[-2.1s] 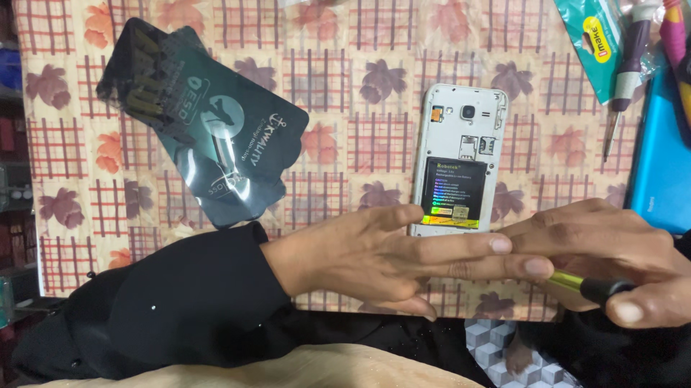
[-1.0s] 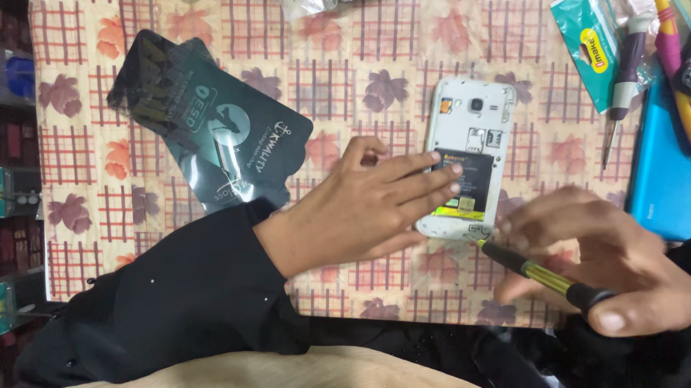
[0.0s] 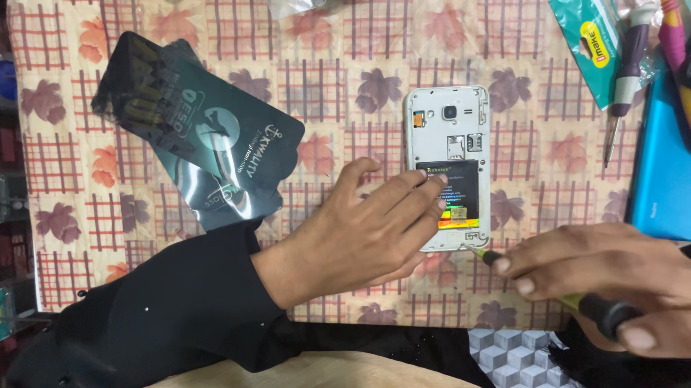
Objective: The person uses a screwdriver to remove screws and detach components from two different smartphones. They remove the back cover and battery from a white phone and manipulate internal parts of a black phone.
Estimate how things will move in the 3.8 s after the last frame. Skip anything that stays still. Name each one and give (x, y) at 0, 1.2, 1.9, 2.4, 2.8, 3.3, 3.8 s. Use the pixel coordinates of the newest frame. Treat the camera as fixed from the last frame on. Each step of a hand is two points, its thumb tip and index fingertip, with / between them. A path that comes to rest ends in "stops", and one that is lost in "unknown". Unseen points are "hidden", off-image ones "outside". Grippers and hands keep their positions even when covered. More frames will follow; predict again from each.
yellow-green and black screwdriver: (561, 294) (553, 285) (585, 299) (553, 292) (537, 307) (534, 302) (531, 296)
left hand: (425, 253)/(427, 206) (424, 232)/(420, 209) stops
right hand: (610, 330)/(538, 292) (595, 323)/(514, 273) (597, 301)/(536, 276) (643, 311)/(526, 275) (583, 357)/(531, 290) (588, 339)/(526, 285) (584, 338)/(521, 286)

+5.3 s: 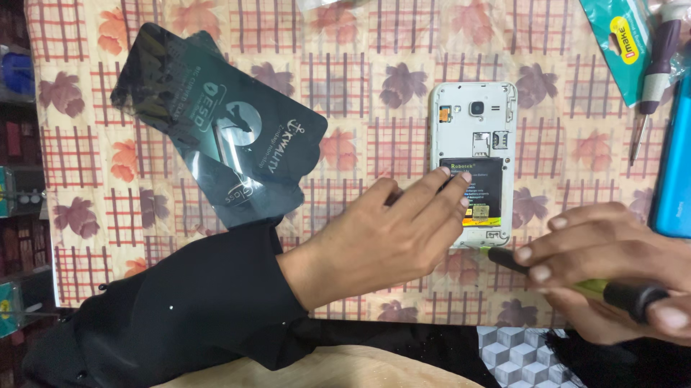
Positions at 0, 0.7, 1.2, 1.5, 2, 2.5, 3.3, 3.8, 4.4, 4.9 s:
white smartphone: (473, 166) (473, 166) (473, 166) (473, 166) (473, 166) (473, 166) (480, 217) (485, 225) stops
black and yellow phone battery: (471, 193) (478, 194) (458, 140) (418, 116) (419, 121) (331, 55) (337, 53) stops
yellow-green and black screwdriver: (573, 282) (567, 292) (564, 295) (564, 297) (566, 290) (603, 290) (616, 217) (567, 234) (527, 251) (508, 248)
left hand: (447, 241)/(450, 199) (461, 208)/(476, 175) (441, 148)/(419, 142) (386, 89)/(382, 117) (403, 116)/(400, 104) (318, 61)/(312, 50) (459, 279)/(454, 147) (464, 283)/(455, 153) (455, 271)/(465, 166) (425, 203)/(441, 150)
right hand: (616, 312)/(556, 278) (526, 313)/(518, 260) (616, 321)/(520, 279) (643, 325)/(530, 275) (548, 315)/(533, 272) (551, 281)/(559, 263) (560, 236)/(561, 199) (573, 264)/(535, 225) (498, 258)/(587, 263) (503, 256)/(545, 264)

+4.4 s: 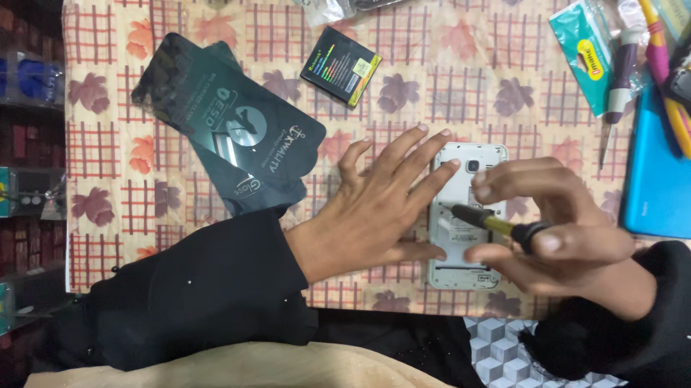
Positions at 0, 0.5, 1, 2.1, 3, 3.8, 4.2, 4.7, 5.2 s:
white smartphone: (468, 216) (468, 216) (468, 216) (468, 216) (468, 216) (468, 216) (461, 212) (458, 215) (459, 228)
yellow-green and black screwdriver: (496, 224) (483, 229) (475, 229) (502, 208) (487, 219) (496, 219) (518, 230) (602, 208) (539, 169)
left hand: (442, 263)/(447, 166) (413, 200)/(425, 151) (412, 194)/(425, 150) (417, 202)/(431, 185) (420, 202)/(428, 185) (420, 203)/(427, 186) (429, 207)/(431, 193) (423, 192)/(421, 184) (426, 205)/(435, 185)
right hand: (475, 238)/(538, 222) (481, 240)/(512, 236) (465, 253)/(509, 240) (502, 221)/(551, 198) (472, 232)/(520, 218) (472, 235)/(522, 218) (513, 239)/(515, 228) (553, 187)/(579, 188) (513, 174)/(589, 155)

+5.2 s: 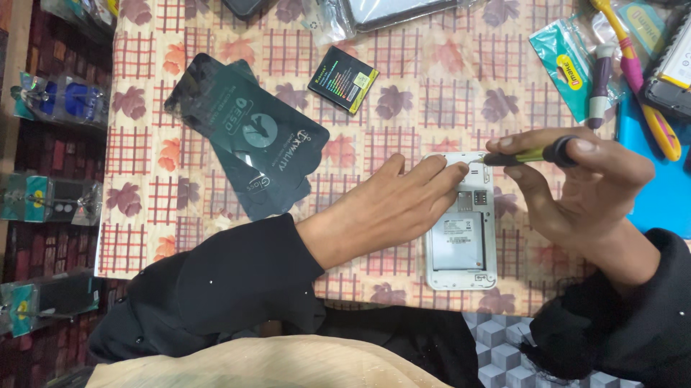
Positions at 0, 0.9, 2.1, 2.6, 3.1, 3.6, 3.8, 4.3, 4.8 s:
white smartphone: (460, 220) (455, 219) (444, 207) (444, 207) (444, 206) (442, 205) (447, 209) stops
yellow-green and black screwdriver: (528, 156) (525, 150) (530, 166) (546, 161) (541, 168) (523, 165) (515, 167) (504, 170) (510, 163)
left hand: (429, 202)/(438, 183) (434, 199)/(441, 183) (362, 164)/(383, 140) (366, 155)/(368, 142) (419, 211)/(423, 160) (416, 194)/(423, 159) (407, 176)/(426, 155) (391, 183)/(429, 153) (393, 176)/(429, 157)
right hand: (507, 167)/(567, 135) (505, 165)/(554, 129) (510, 184)/(571, 140) (517, 167)/(606, 139) (516, 174)/(588, 151) (493, 176)/(566, 143) (497, 190)/(539, 152) (488, 182)/(518, 151) (487, 191)/(529, 140)

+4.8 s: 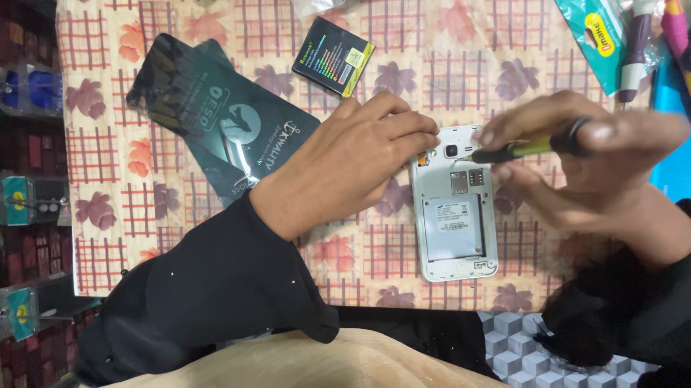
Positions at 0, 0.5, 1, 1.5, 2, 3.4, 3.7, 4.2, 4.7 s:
yellow-green and black screwdriver: (527, 148) (521, 156) (531, 164) (529, 147) (534, 155) (522, 156) (520, 157) (524, 151) (564, 152)
left hand: (392, 161)/(432, 138) (391, 161)/(442, 122) (386, 152)/(441, 88) (422, 203)/(449, 101) (422, 203)/(449, 111) (417, 204)/(452, 118) (418, 205)/(452, 118) (419, 205)/(453, 118) (417, 198)/(447, 134)
right hand: (499, 178)/(553, 123) (496, 184)/(546, 138) (507, 187)/(557, 151) (514, 181)/(585, 139) (524, 181)/(562, 144) (497, 191)/(543, 131) (498, 184)/(552, 135) (505, 176)/(568, 129) (518, 171)/(581, 123)

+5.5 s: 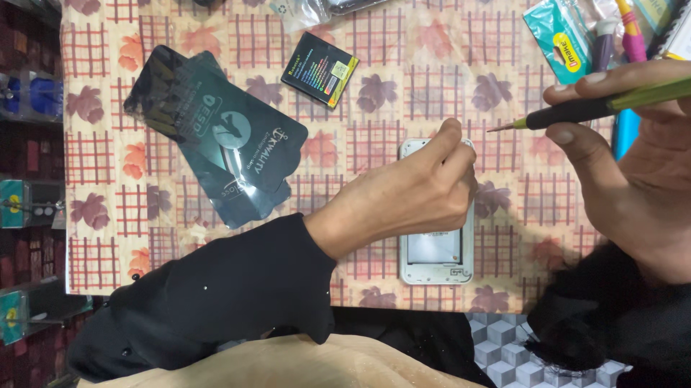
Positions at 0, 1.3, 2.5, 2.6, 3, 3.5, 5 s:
yellow-green and black screwdriver: (623, 100) (604, 90) (592, 86) (602, 85) (609, 85) (577, 92) (524, 132)
left hand: (434, 173)/(403, 181) (441, 160)/(435, 148) (447, 172)/(462, 148) (444, 171)/(446, 159) (440, 167)/(419, 164) (440, 160)/(439, 130) (440, 160)/(436, 141)
right hand: (552, 127)/(581, 97) (536, 115)/(569, 85) (536, 112)/(568, 85) (546, 112)/(568, 85) (544, 112)/(568, 74) (524, 115)/(587, 57) (500, 156)/(570, 111)

